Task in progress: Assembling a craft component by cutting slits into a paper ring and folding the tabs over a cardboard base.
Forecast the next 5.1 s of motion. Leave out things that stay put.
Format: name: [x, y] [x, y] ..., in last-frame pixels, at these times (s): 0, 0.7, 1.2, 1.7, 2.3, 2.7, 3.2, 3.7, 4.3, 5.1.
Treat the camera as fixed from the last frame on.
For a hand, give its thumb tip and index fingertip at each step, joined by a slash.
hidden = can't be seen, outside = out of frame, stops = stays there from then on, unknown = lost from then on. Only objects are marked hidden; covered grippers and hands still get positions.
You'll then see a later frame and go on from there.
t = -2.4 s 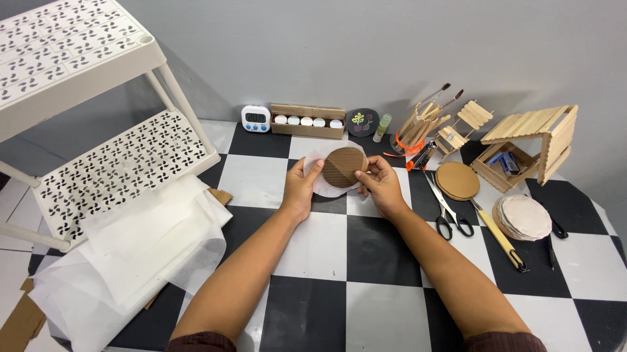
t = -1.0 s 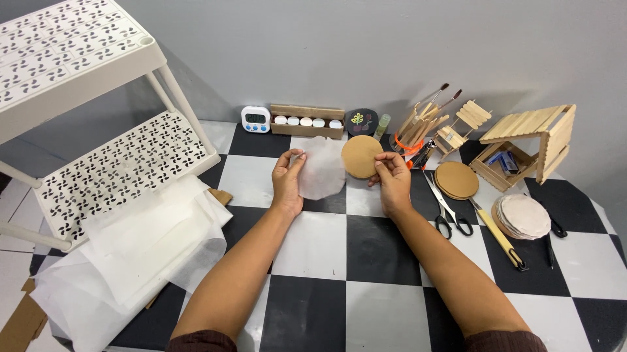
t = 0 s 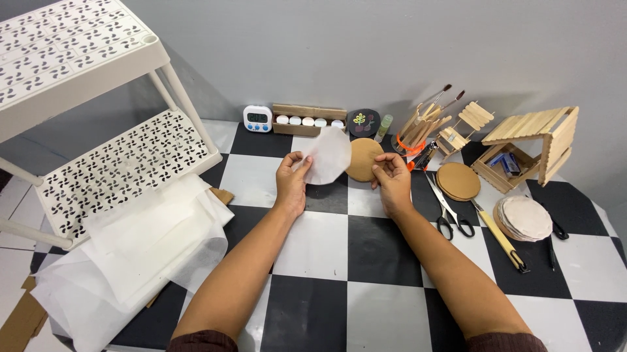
brown cardboard disc: [363, 159] [369, 151] [343, 165] [339, 169] [340, 172] [345, 179] stops
white slit paper circle: [326, 156] [319, 151] [338, 166] [338, 168] [341, 172] [346, 179] stops
left hand: [310, 157]/[303, 155] [305, 157]/[305, 150] [324, 166]/[329, 158] [333, 171]/[332, 162] [335, 173]/[333, 163] [339, 180]/[336, 159] [337, 183]/[337, 157] [337, 182]/[332, 158] [338, 182]/[333, 159] [339, 185]/[338, 165]
right hand: [372, 166]/[377, 159] [378, 162]/[387, 162] [354, 181]/[352, 183] [347, 187]/[345, 189] [361, 174]/[364, 157] [352, 180]/[354, 175] stops

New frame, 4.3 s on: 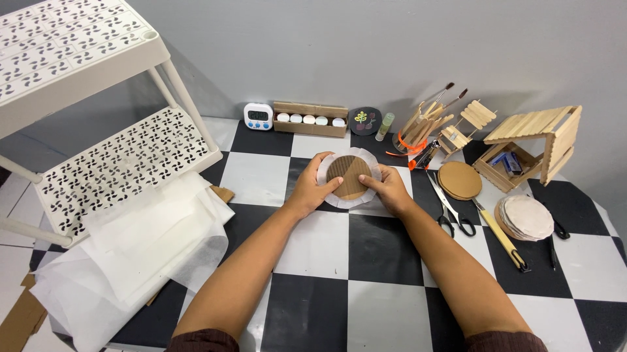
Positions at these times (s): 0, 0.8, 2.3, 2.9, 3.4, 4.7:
brown cardboard disc: [349, 178] [349, 179] [345, 186] [343, 191] stops
white slit paper circle: [349, 178] [349, 179] [345, 188] stops
left hand: [340, 180]/[335, 156] [341, 182]/[339, 163] [341, 172]/[340, 171] [343, 178]/[341, 177] [341, 177]/[341, 171] [341, 177]/[339, 169]
right hand: [353, 176]/[356, 175] [351, 179]/[354, 173] [347, 186]/[346, 162] [350, 183]/[351, 168] [350, 183]/[348, 170] [349, 181]/[343, 176]

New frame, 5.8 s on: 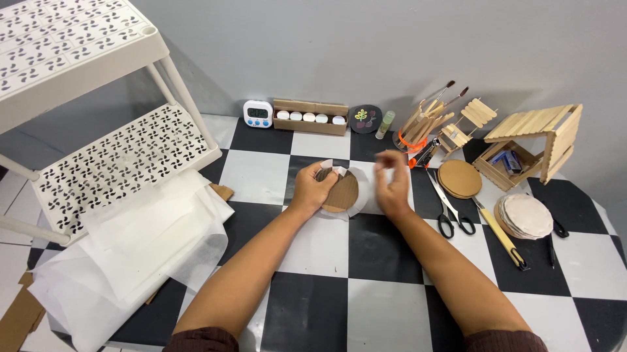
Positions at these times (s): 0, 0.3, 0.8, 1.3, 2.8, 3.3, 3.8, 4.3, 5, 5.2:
brown cardboard disc: [338, 190] [338, 190] [340, 191] [343, 196] [350, 197] [349, 202] [349, 202] [351, 190] [346, 179] [345, 182]
white slit paper circle: [340, 191] [340, 190] [342, 191] [345, 196] [351, 197] [350, 202] [350, 202] [353, 190] [347, 179] [346, 182]
orange and metal stapler: [424, 154] [424, 154] [394, 154] [386, 151] [364, 162] [361, 164] [363, 164] [385, 154] [385, 159] [382, 159]
left hand: [337, 174]/[336, 168] [338, 175]/[337, 168] [340, 176]/[340, 171] [343, 182]/[342, 179] [349, 181]/[348, 180] [358, 187]/[352, 175] [358, 190]/[354, 176] [354, 191]/[350, 166] [343, 182]/[333, 166] [342, 176]/[339, 160]
right hand: [379, 164]/[377, 155] [423, 166]/[452, 154] [382, 161]/[388, 150] [373, 159]/[374, 152] [355, 171]/[354, 166] [349, 174]/[349, 168] [348, 176]/[352, 174] [375, 156]/[372, 153] [356, 176]/[368, 161] [354, 178]/[367, 161]

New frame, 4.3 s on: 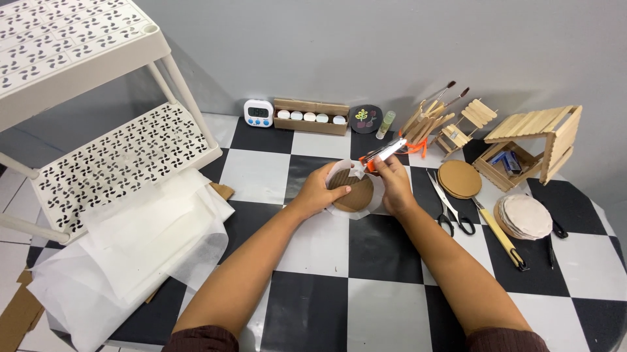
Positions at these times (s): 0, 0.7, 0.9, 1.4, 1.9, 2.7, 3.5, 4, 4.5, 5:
white slit paper circle: [353, 190] [347, 179] [346, 182] [344, 187] [343, 189] [344, 189] [344, 193] stops
orange and metal stapler: [385, 154] [385, 159] [382, 160] [376, 161] [375, 161] [378, 162] [378, 162] [378, 163] [372, 168] [357, 181]
left hand: [354, 191]/[350, 166] [343, 182]/[333, 166] [342, 175]/[339, 160] [339, 171]/[340, 164] [338, 172]/[342, 170] [340, 176]/[342, 171] stops
right hand: [375, 156]/[372, 153] [356, 176]/[368, 161] [354, 178]/[367, 161] [350, 182]/[360, 164] [350, 184]/[360, 165] [352, 183]/[364, 165] [352, 180]/[361, 163] [353, 179]/[361, 162] [353, 176]/[357, 162] [352, 181]/[352, 175]

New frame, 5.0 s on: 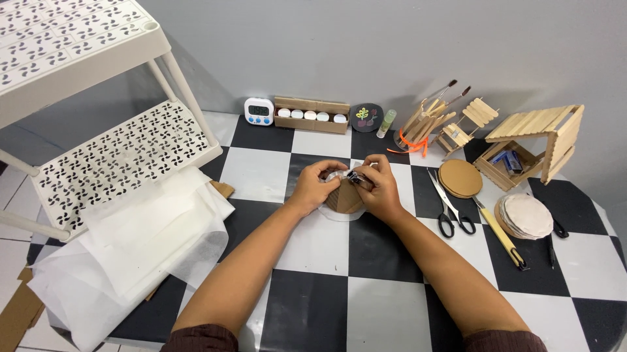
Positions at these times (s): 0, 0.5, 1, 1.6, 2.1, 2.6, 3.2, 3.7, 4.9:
orange and metal stapler: [359, 179] [358, 182] [356, 186] [369, 167] [370, 166] [389, 153] [379, 159] [382, 151] [361, 162]
right hand: [354, 180]/[353, 173] [353, 180]/[349, 177] [353, 184]/[346, 176] [350, 178]/[353, 178] [353, 174]/[354, 175] [380, 155]/[384, 142] [363, 170]/[370, 156] [371, 160]/[375, 145] [351, 172]/[352, 155]

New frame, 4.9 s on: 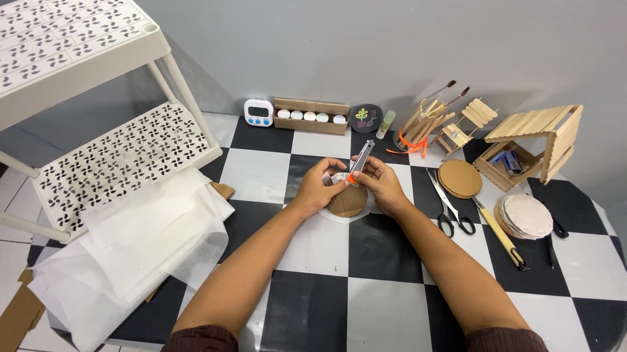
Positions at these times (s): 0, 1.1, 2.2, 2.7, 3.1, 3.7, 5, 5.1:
brown cardboard disc: [346, 197] [345, 199] [343, 193] [344, 176] stops
white slit paper circle: [347, 198] [345, 200] [345, 194] [345, 176] stops
orange and metal stapler: [361, 162] [360, 164] [382, 158] stops
left hand: [347, 184]/[345, 168] [356, 184]/[352, 168] [351, 181]/[348, 169] [337, 165]/[329, 160] [335, 165]/[331, 153] [332, 162]/[329, 151] [332, 163]/[335, 157] [331, 160]/[335, 156]
right hand: [351, 173]/[352, 156] [350, 177]/[352, 158] [378, 158]/[375, 151] [355, 176]/[367, 155] [361, 168]/[373, 154] stops

